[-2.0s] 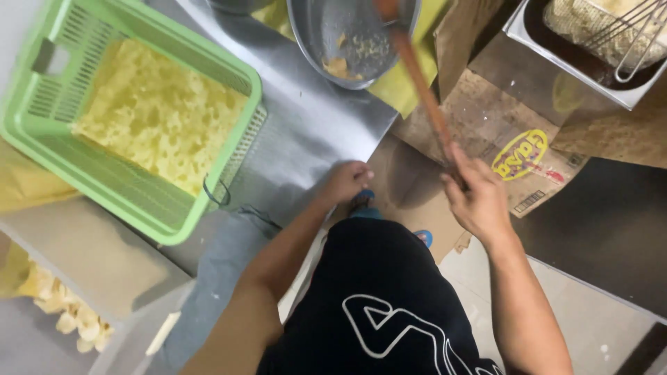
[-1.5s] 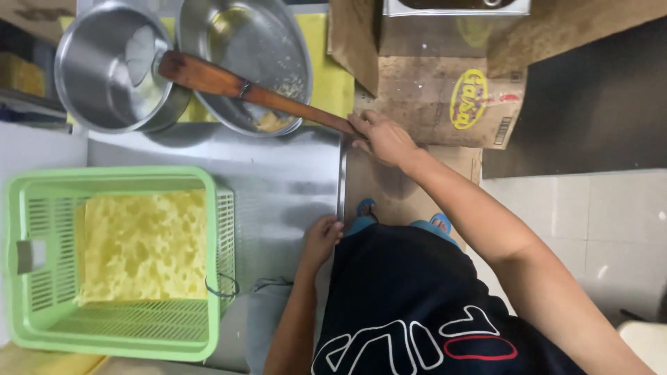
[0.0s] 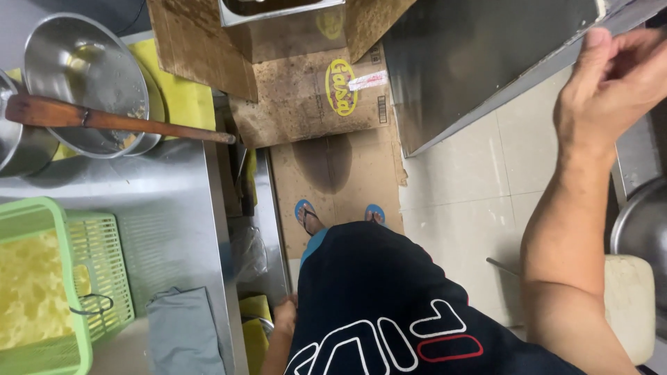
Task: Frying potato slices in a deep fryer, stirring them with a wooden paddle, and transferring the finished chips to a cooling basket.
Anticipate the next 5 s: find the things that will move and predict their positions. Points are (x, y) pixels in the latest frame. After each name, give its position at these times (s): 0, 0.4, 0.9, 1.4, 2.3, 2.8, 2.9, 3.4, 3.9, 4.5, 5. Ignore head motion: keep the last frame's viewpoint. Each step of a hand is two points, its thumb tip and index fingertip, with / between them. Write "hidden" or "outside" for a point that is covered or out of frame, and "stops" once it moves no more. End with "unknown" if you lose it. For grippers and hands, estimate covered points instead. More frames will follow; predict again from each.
left hand: (296, 297)/(298, 293) (290, 281)/(291, 282) (297, 294)/(298, 295) (295, 288)/(300, 294) (312, 282)/(311, 298) (284, 255)/(279, 249) (259, 261)/(253, 255) (180, 307)/(158, 322) (177, 298)/(154, 313) (163, 257)/(154, 265) (192, 93)/(190, 88)
right hand: (600, 29)/(613, 51) (417, 157)/(436, 121) (608, 23)/(600, 71) (581, 50)/(629, 39) (442, 241)/(446, 235) (400, 222)/(405, 216) (401, 221)/(406, 214) (383, 209)/(360, 206) (229, 109)/(237, 113) outside outside

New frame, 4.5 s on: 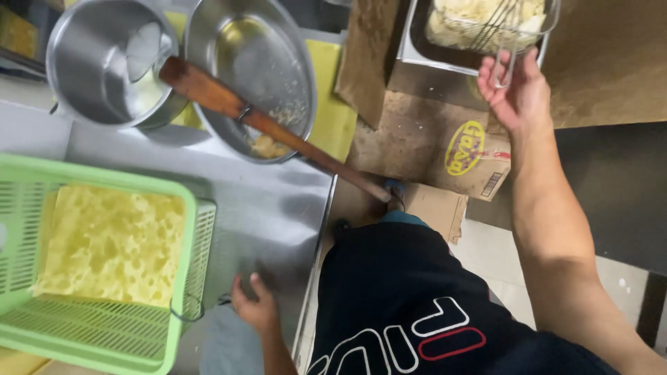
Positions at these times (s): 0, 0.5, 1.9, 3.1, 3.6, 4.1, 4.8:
wire fryer basket of potato chips: (488, 21) outside outside (503, 11) outside outside outside
left hand: (252, 277)/(237, 278) (379, 159)/(375, 149) (495, 99)/(494, 109) (498, 119)/(496, 128) (501, 114)/(498, 125) (498, 118)/(495, 121) (311, 160)/(293, 163)
right hand: (534, 48)/(500, 56) outside (520, 27)/(493, 50) (518, 51)/(493, 74) (522, 45)/(496, 74) (517, 51)/(494, 72) (592, 7)/(561, 39)

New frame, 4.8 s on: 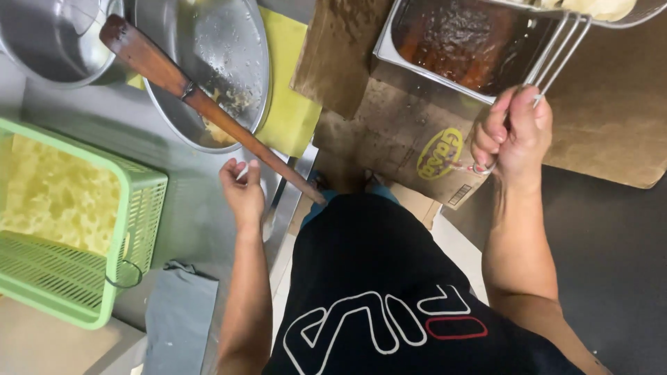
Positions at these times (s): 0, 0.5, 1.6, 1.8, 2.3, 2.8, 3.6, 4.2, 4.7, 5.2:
long wooden paddle with mesh strainer tied on: (191, 93) (189, 97) (52, 98) (16, 104) (24, 96) (239, 82) (607, 45) (589, 77) (575, 101) (507, 92)
wire fryer basket of potato chips: (584, 10) (489, 19) outside (21, 7) (67, 32) (80, 35) (103, 38) stops
left hand: (252, 164)/(236, 161) (275, 159)/(265, 147) (181, 189)/(174, 167) (152, 203)/(142, 179) (154, 198)/(145, 174) (320, 202)/(330, 187) (299, 198)/(302, 188) (292, 216)/(285, 211) (283, 182)/(286, 179) (279, 173)/(282, 169)
right hand: (529, 89)/(499, 110) (478, 107)/(465, 125) (160, 41)/(189, 52) (55, 52)/(82, 61) (105, 59)/(114, 60) (257, 126)/(263, 94) (661, 85)/(641, 53) unknown

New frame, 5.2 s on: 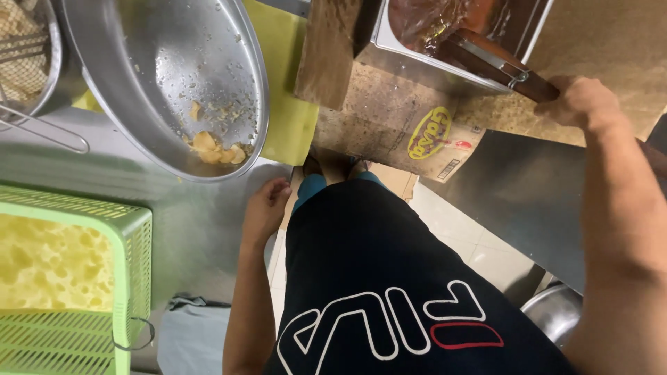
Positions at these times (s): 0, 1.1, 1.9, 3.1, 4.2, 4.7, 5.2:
long wooden paddle with mesh strainer tied on: (516, 77) (580, 40) (558, 76) (625, 49) (533, 96) (546, 86) (557, 76)
left hand: (288, 189)/(287, 182) (298, 195)/(295, 189) (299, 199)/(297, 194) (304, 193)/(302, 187) (305, 196)/(303, 190) (307, 195)/(304, 189) (303, 200)/(301, 193)
right hand: (539, 113)/(542, 97) (611, 73)/(608, 41) (586, 113)/(585, 83) (659, 61)/(648, 65) (549, 133)/(551, 118) unknown

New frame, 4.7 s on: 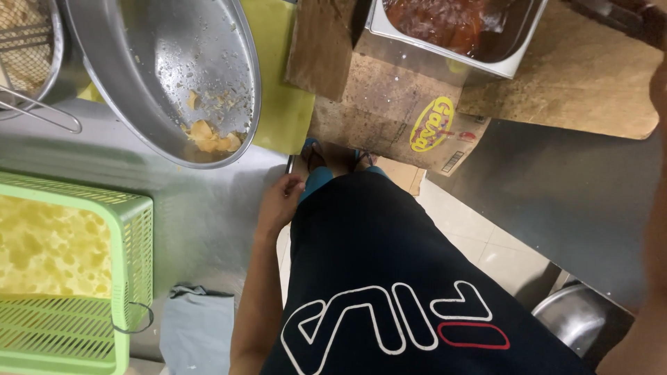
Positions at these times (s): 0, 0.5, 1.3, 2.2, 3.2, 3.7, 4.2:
long wooden paddle with mesh strainer tied on: (548, 69) (561, 60) (598, 61) (514, 70) hidden hidden (569, 80)

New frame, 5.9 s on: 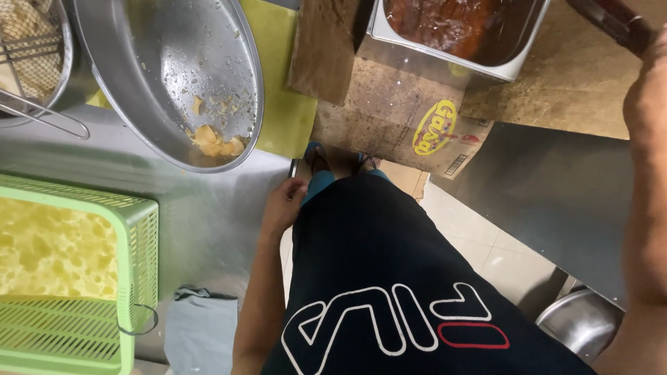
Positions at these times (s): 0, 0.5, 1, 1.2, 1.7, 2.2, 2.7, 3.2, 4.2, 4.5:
long wooden paddle with mesh strainer tied on: (625, 26) (547, 70) (496, 116) (488, 128) (494, 134) (426, 114) (370, 117) (400, 128) (550, 69) (512, 69)
left hand: (305, 187)/(306, 183) (305, 192)/(304, 186) (301, 186)/(302, 181) (276, 176)/(276, 168) (227, 172)/(231, 170) (224, 170)/(228, 169) (222, 170)/(226, 170) (227, 169)/(225, 172) (220, 171)/(222, 172) (220, 171)/(222, 172)
right hand: outside/(647, 48) (568, 103)/(573, 76) (499, 162)/(510, 144) (485, 159)/(490, 159) (487, 161)/(494, 172) (442, 156)/(456, 131) (402, 142)/(402, 117) (417, 157)/(416, 161) (554, 88)/(573, 85) (522, 85)/(532, 95)

